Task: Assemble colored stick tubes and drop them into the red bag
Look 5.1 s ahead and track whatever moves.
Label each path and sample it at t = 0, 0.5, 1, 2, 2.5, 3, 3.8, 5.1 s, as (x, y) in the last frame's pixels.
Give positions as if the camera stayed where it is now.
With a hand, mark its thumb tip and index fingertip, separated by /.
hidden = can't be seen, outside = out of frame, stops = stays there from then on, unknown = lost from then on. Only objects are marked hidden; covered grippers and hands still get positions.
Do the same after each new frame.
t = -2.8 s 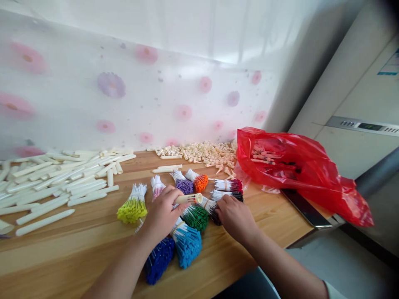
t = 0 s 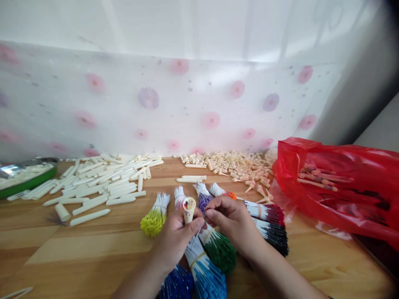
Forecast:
cream slotted pen tube: (189, 210) (195, 232) (199, 234) (202, 214) (203, 213) (212, 230) (212, 256) (207, 256)
dark brown-tipped stick: (204, 217) (208, 228) (214, 247) (216, 214) hidden hidden hidden hidden
left hand: (203, 216)/(203, 225) (205, 219)/(203, 234) (207, 224)/(203, 236) (199, 219)/(197, 209) (198, 215)/(195, 211) (204, 231)/(210, 230) (200, 247)/(215, 248) (191, 248)/(209, 249)

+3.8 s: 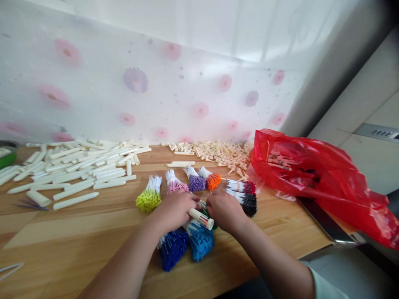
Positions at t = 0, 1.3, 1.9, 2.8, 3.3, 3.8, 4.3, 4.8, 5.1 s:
cream slotted pen tube: (201, 218) (197, 220) (191, 194) (181, 193) (187, 196) (193, 185) stops
green-tipped stick: hidden (202, 199) (204, 187) (231, 192) (217, 192) (206, 184) hidden hidden hidden
left hand: (192, 214)/(203, 213) (184, 215)/(199, 214) (193, 197)/(195, 200) (192, 184)/(192, 186) (198, 187)/(195, 195) (194, 188)/(194, 178) (192, 188)/(192, 181) (190, 185)/(187, 177) (190, 185)/(187, 177)
right hand: (209, 203)/(209, 207) (218, 204)/(215, 207) (204, 191)/(201, 185) (251, 211)/(250, 196) (223, 203)/(221, 193) (213, 186)/(206, 181) (209, 183)/(207, 186) (204, 181)/(204, 185) (205, 182)/(202, 185)

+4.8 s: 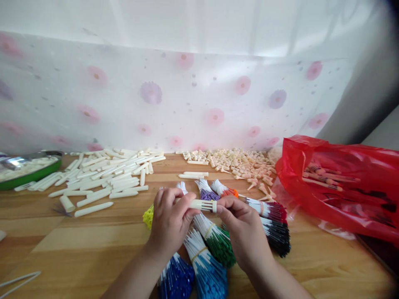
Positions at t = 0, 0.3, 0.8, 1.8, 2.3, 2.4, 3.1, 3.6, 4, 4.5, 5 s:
cream slotted pen tube: (203, 205) (203, 204) (204, 205) (197, 194) (199, 210) (199, 213) (206, 237) (207, 238) (205, 215) (205, 215) (183, 203)
light blue-tipped stick: hidden hidden hidden hidden hidden hidden hidden hidden hidden (226, 251) (201, 203)
right hand: (216, 205)/(216, 209) (217, 206)/(213, 210) (219, 207)/(215, 212) (236, 223)/(233, 226) (248, 250)/(245, 254) (246, 248)/(241, 253) (218, 255)/(219, 258) (241, 268)/(241, 276) (214, 247)/(211, 252) (246, 245)/(242, 254) (205, 216)/(202, 200)

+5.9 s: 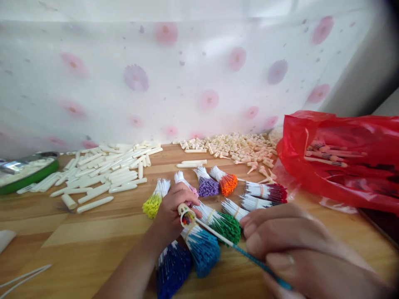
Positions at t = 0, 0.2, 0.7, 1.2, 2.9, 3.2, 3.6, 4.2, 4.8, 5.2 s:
cream slotted pen tube: (186, 215) (188, 215) (191, 216) (198, 203) (187, 178) (187, 180) (188, 180) (196, 197) (181, 192) (190, 199)
light blue-tipped stick: (213, 225) (224, 241) (207, 222) (209, 206) hidden hidden hidden hidden hidden hidden
dark blue-tipped stick: hidden hidden hidden hidden hidden hidden hidden (205, 219) (201, 195) (227, 204)
left hand: (207, 210)/(201, 208) (207, 209)/(201, 209) (198, 204)/(197, 201) (192, 210)/(196, 193) (182, 185)/(188, 192) (183, 186)/(190, 195) (184, 186)/(190, 194) (201, 209)/(196, 208) (197, 201)/(196, 202) (202, 203)/(201, 200)

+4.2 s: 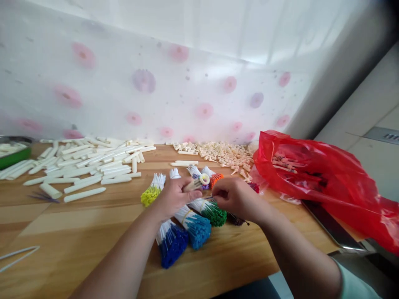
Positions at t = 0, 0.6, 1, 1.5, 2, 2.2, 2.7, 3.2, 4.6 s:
cream slotted pen tube: (198, 183) (186, 178) (193, 184) (199, 195) (200, 194) (200, 196) (199, 196) (200, 196) (198, 184)
dark blue-tipped stick: (204, 199) (204, 178) (227, 179) (236, 201) (238, 205) (233, 203) (229, 195) (224, 194) hidden
left hand: (202, 190)/(197, 192) (199, 185)/(197, 187) (203, 187)/(200, 187) (206, 196)/(207, 194) (207, 197)/(206, 194) (208, 197)/(206, 195) (206, 196)/(205, 193) (207, 198)/(206, 192) (199, 185)/(193, 181)
right hand: (221, 198)/(218, 203) (207, 179)/(207, 180) (237, 181)/(236, 179) (240, 219)/(237, 205) (244, 223)/(240, 210) (238, 221)/(237, 210) (232, 207)/(236, 201) (228, 197)/(225, 196) (214, 188)/(208, 187)

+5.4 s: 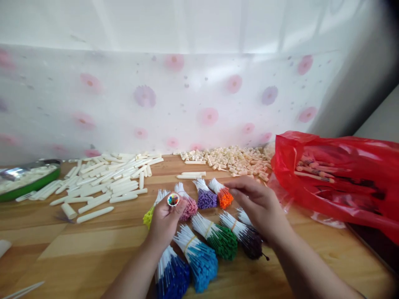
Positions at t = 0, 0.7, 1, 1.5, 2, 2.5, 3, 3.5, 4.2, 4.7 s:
cream slotted pen tube: (173, 200) (170, 203) (175, 203) (182, 212) (188, 219) (189, 220) (191, 215) (203, 213) stops
cream cap with stem: hidden hidden hidden (225, 199) (201, 224) (195, 229) (197, 217) (209, 204) (205, 198) (203, 194)
left hand: (186, 199)/(183, 210) (182, 199)/(178, 210) (185, 200)/(180, 211) (193, 206)/(191, 215) (198, 213)/(193, 222) (196, 215)/(192, 224) (202, 218)/(199, 219) (205, 219)/(205, 227) (202, 216)/(207, 232) (197, 212)/(204, 231)
right hand: (231, 191)/(224, 188) (233, 187)/(233, 184) (232, 188)/(231, 185) (225, 200)/(223, 185) (207, 227)/(198, 220) (202, 231)/(189, 224) (208, 222)/(194, 215) (213, 201)/(209, 205) (207, 207)/(206, 194) (210, 208)/(204, 186)

